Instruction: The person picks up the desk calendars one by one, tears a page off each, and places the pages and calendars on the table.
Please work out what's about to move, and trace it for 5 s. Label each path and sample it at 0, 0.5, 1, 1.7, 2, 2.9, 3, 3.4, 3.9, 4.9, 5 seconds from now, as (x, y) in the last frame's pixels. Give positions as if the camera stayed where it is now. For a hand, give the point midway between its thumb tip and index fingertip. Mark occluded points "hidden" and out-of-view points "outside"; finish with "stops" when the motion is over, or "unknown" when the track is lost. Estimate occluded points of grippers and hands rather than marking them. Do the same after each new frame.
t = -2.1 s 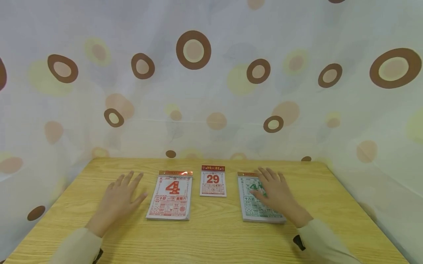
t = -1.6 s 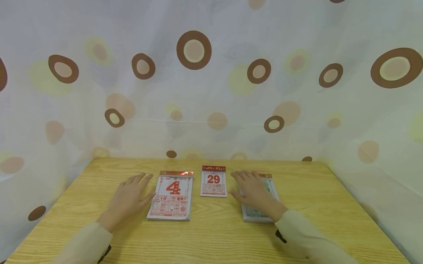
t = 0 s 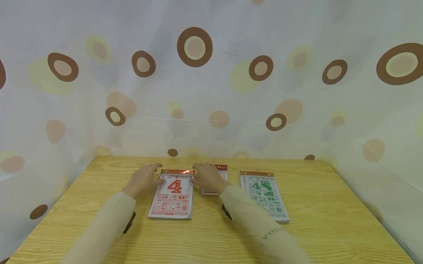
large red-print tear-off calendar: (173, 194) (173, 194) (173, 194) (173, 193) (172, 192) (173, 192) (172, 191) (175, 187) (181, 179) (197, 170) (198, 170)
thin calendar page with red 4: (173, 195) (173, 196) (173, 196) (173, 195) (172, 195) (173, 194) (172, 193) (175, 189) (181, 182) (197, 173) (198, 173)
left hand: (171, 171) (172, 173) (174, 173) (172, 170) (170, 168) (170, 164) (170, 163) (171, 160) (175, 155) (191, 146) (192, 145)
right hand: (197, 173) (195, 176) (195, 175) (196, 169) (195, 168) (194, 164) (195, 163) (197, 159) (202, 153) (219, 146) (221, 146)

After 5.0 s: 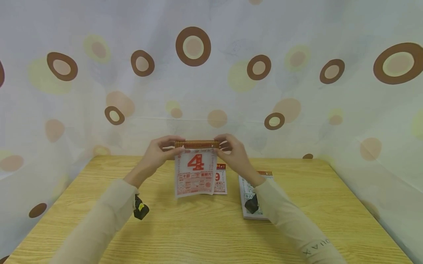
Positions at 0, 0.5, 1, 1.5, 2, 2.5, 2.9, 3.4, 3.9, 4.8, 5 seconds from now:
large red-print tear-off calendar: (196, 168) (200, 167) (201, 165) stops
thin calendar page with red 4: (196, 171) (200, 170) (200, 168) stops
left hand: (190, 144) (194, 143) (193, 141) stops
right hand: (219, 144) (225, 143) (227, 147) (216, 167) (205, 180) (202, 185) (201, 186) (201, 185) (204, 187) (209, 181) (212, 178)

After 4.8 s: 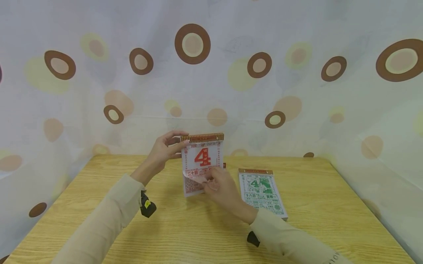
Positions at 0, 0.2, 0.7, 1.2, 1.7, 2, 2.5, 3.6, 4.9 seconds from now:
thin calendar page with red 4: (203, 166) (203, 166) (205, 164) (210, 160) (212, 159) (212, 159) (212, 160) (215, 159) (223, 160)
right hand: (209, 180) (212, 178) (219, 169) (230, 161) (234, 159) (235, 160) (235, 159) (239, 158) (249, 154)

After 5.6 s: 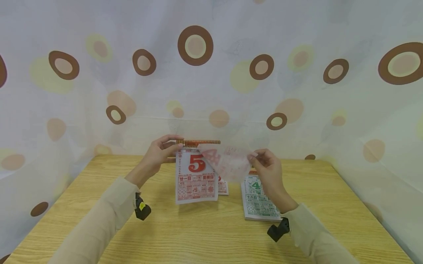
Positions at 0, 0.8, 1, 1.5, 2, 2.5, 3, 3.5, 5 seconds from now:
large red-print tear-off calendar: (197, 171) (198, 172) (197, 171) (197, 172) (198, 172) (199, 174) (193, 174) (192, 176) (190, 181)
thin calendar page with red 4: (226, 161) (227, 161) (226, 161) (226, 160) (227, 160) (228, 162) (234, 154) (237, 154) (241, 152)
right hand: (253, 155) (254, 154) (253, 155) (253, 153) (255, 153) (255, 153) (263, 150) (266, 148) (269, 146)

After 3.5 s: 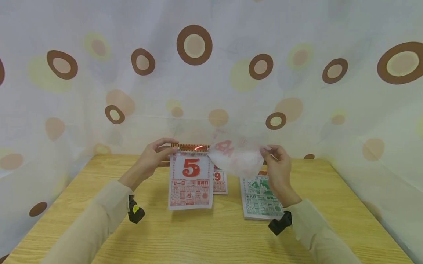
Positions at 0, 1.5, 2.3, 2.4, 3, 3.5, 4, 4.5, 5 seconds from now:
large red-print tear-off calendar: (191, 175) (189, 181) (190, 182) (189, 182) (180, 179) (175, 170) stops
thin calendar page with red 4: (236, 154) (240, 151) (240, 151) (242, 151) (247, 151) (241, 161) (228, 169) (209, 177) (199, 179)
left hand: (183, 145) (184, 148) (185, 149) (183, 149) (176, 147) (169, 140) (168, 137) (169, 138) (170, 143)
right hand: (265, 148) (269, 146) (269, 146) (271, 146) (277, 148) (265, 152) (250, 157) (231, 161) (218, 162)

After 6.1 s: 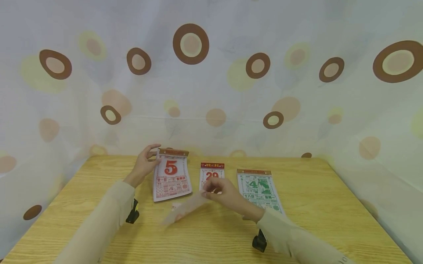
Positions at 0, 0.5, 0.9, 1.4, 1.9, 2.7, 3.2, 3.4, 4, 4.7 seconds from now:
thin calendar page with red 4: (186, 209) (185, 215) (181, 221) (178, 221) (175, 222) (173, 220) (171, 217) stops
left hand: (167, 152) (165, 153) (165, 153) (165, 154) (164, 155) (166, 159) (167, 160) (168, 161) (170, 161) (179, 159)
right hand: (208, 191) (210, 205) (209, 213) (209, 220) (203, 223) (197, 221) (194, 220) (193, 219) (197, 212) (215, 188)

